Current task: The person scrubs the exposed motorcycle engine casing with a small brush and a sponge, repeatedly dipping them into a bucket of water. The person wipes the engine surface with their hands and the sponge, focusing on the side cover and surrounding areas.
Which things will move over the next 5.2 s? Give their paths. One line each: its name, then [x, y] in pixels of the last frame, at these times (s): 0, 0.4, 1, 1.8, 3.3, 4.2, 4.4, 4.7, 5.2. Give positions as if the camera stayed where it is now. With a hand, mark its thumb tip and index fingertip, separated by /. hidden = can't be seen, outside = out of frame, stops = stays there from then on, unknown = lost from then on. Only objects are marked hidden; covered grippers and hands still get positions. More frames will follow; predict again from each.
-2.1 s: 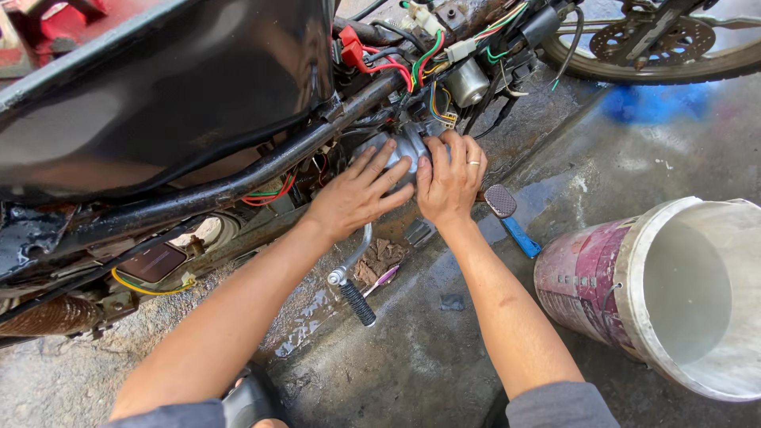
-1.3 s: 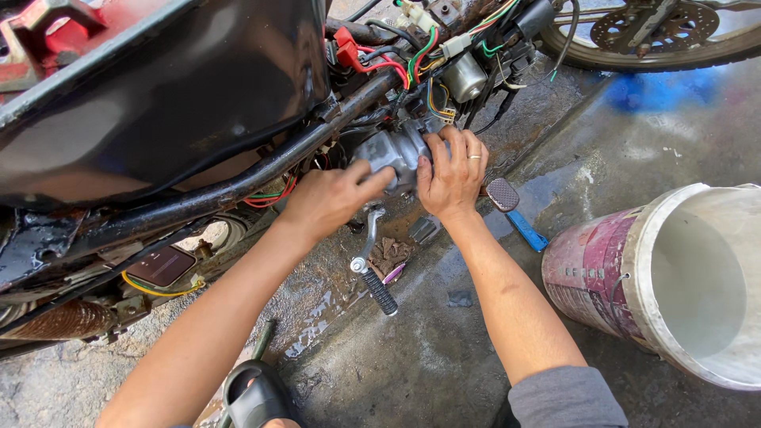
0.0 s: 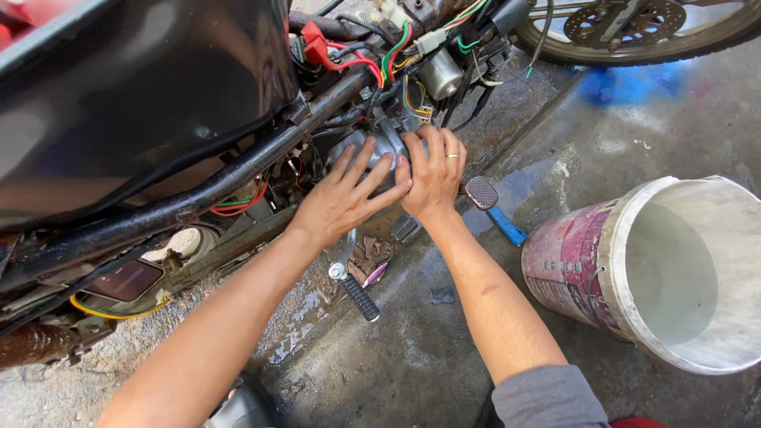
left hand: [375, 198]/[410, 180] [373, 194]/[399, 172] [348, 200]/[401, 180] [328, 182]/[395, 172] [336, 202]/[401, 179] [337, 196]/[392, 176] [350, 200]/[397, 178] [331, 193]/[396, 179] [354, 191]/[398, 171]

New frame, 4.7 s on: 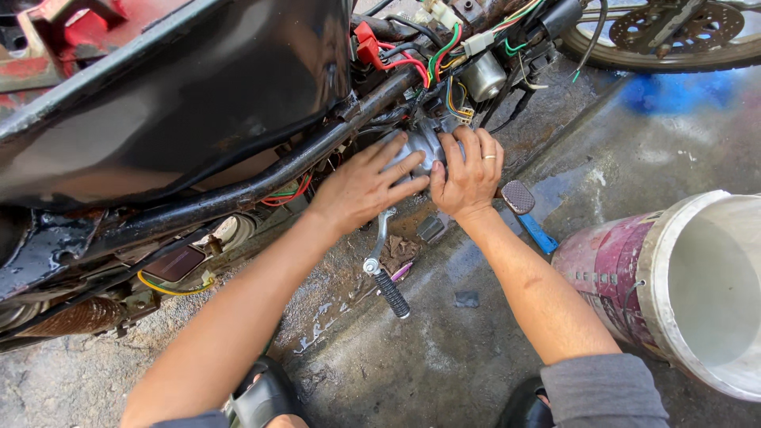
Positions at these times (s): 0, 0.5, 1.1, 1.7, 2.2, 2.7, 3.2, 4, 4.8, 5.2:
dark gray sanding sponge pad: hidden hidden hidden hidden hidden hidden [415, 196] [444, 268] [413, 205] hidden
left hand: [365, 188]/[432, 178] [388, 187]/[435, 170] [393, 188]/[408, 182] [379, 221]/[371, 208] [358, 273]/[357, 257] [350, 270]/[358, 258] [418, 194]/[416, 176] [432, 183]/[467, 168] [392, 184]/[427, 162] [389, 183]/[435, 160]
right hand: [435, 163]/[441, 134] [434, 163]/[440, 135] [718, 228]/[711, 235] [614, 174]/[602, 194] [411, 210]/[406, 197] [436, 247]/[432, 214] [418, 210]/[418, 171] [442, 271]/[441, 252] [408, 202]/[410, 203] [369, 229]/[398, 207]

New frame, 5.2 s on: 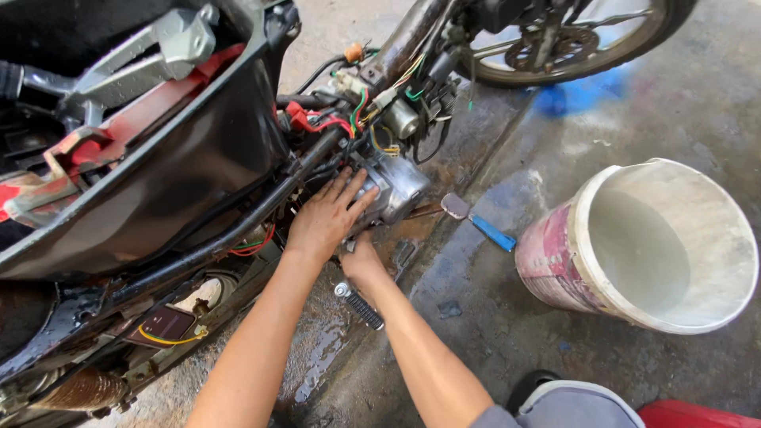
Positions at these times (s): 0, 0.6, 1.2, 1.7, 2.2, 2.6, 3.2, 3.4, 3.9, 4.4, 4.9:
left hand: [344, 215]/[376, 187] [349, 224]/[371, 193] [349, 214]/[370, 185] [355, 215]/[363, 189] [327, 230]/[364, 193] stops
right hand: [336, 259]/[360, 235] [343, 255]/[359, 222] [349, 259]/[357, 230] [353, 242]/[359, 220] [357, 247]/[367, 226] [342, 252]/[355, 227] [344, 256]/[361, 230] [359, 245]/[362, 227] [360, 243]/[365, 224] [353, 258]/[364, 235] [349, 260]/[364, 231]

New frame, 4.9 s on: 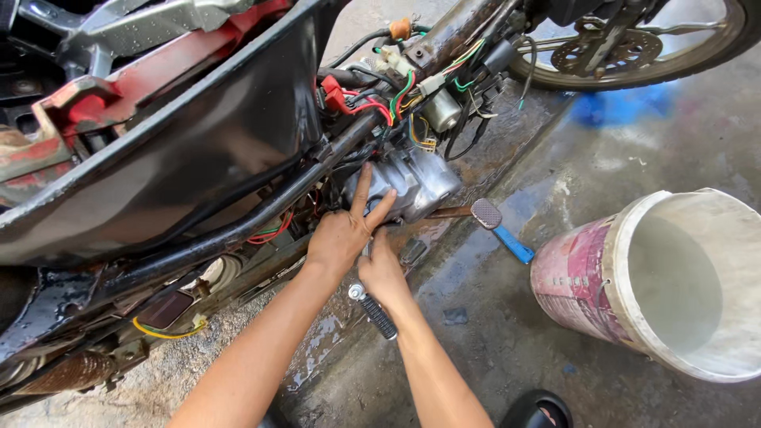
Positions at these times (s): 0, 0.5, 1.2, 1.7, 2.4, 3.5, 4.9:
right hand: [363, 258]/[380, 228] [377, 245]/[382, 240] [389, 221]/[394, 222] [370, 234]/[376, 220] [372, 245]/[380, 220] [354, 257]/[377, 223] [359, 251]/[376, 219]

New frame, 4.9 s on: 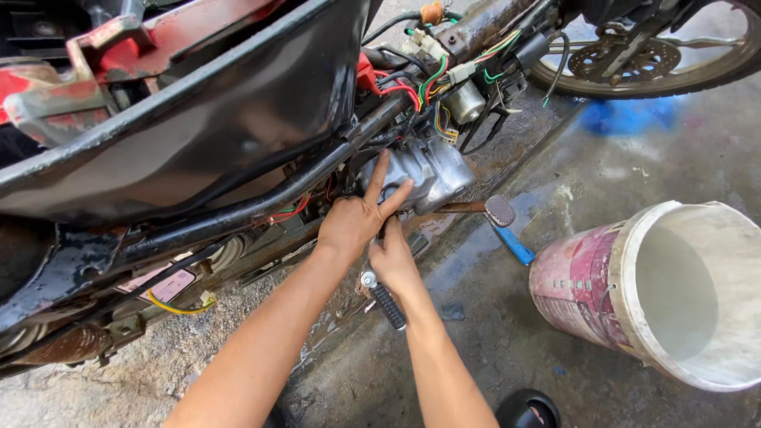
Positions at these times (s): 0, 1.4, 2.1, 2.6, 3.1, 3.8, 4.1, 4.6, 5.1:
right hand: [369, 241]/[386, 210] [374, 238]/[383, 219] [375, 247]/[390, 215] [387, 245]/[401, 219] [369, 235]/[397, 206] [370, 241]/[390, 200] [380, 244]/[389, 214] [371, 238]/[392, 204] [390, 231]/[405, 223]

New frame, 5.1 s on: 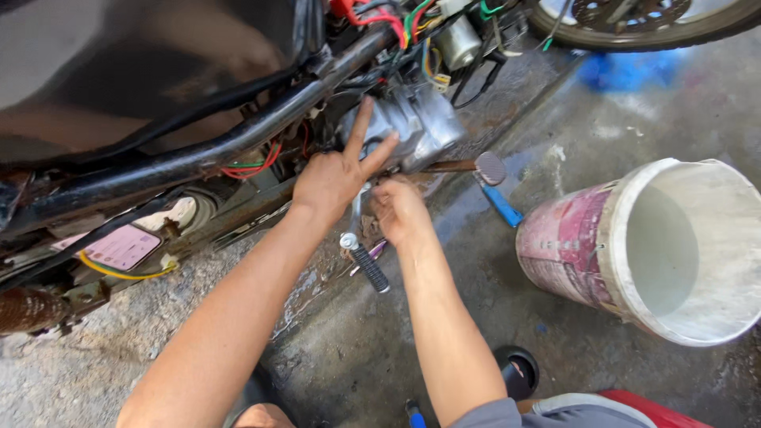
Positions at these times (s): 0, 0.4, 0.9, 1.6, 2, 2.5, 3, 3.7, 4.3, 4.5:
dark gray sanding sponge pad: hidden [391, 178] [399, 183] [405, 211] [499, 208] [674, 203] [658, 211] [632, 224] [664, 133] [681, 241]
left hand: [331, 170]/[394, 133] [329, 167]/[394, 132] [335, 171]/[398, 133] [333, 174]/[397, 135] [334, 171]/[399, 135] [343, 168]/[401, 134] [397, 155]/[412, 133] [413, 157]/[430, 138] [378, 165]/[407, 129] [381, 159]/[408, 133]
right hand: [375, 190]/[391, 182] [390, 189]/[398, 172] [408, 190]/[410, 189] [415, 240]/[392, 218] [421, 253]/[422, 250] [693, 199]/[696, 179] [602, 262]/[594, 257] [609, 216]/[589, 214] [662, 135]/[663, 109] [680, 246]/[670, 240]

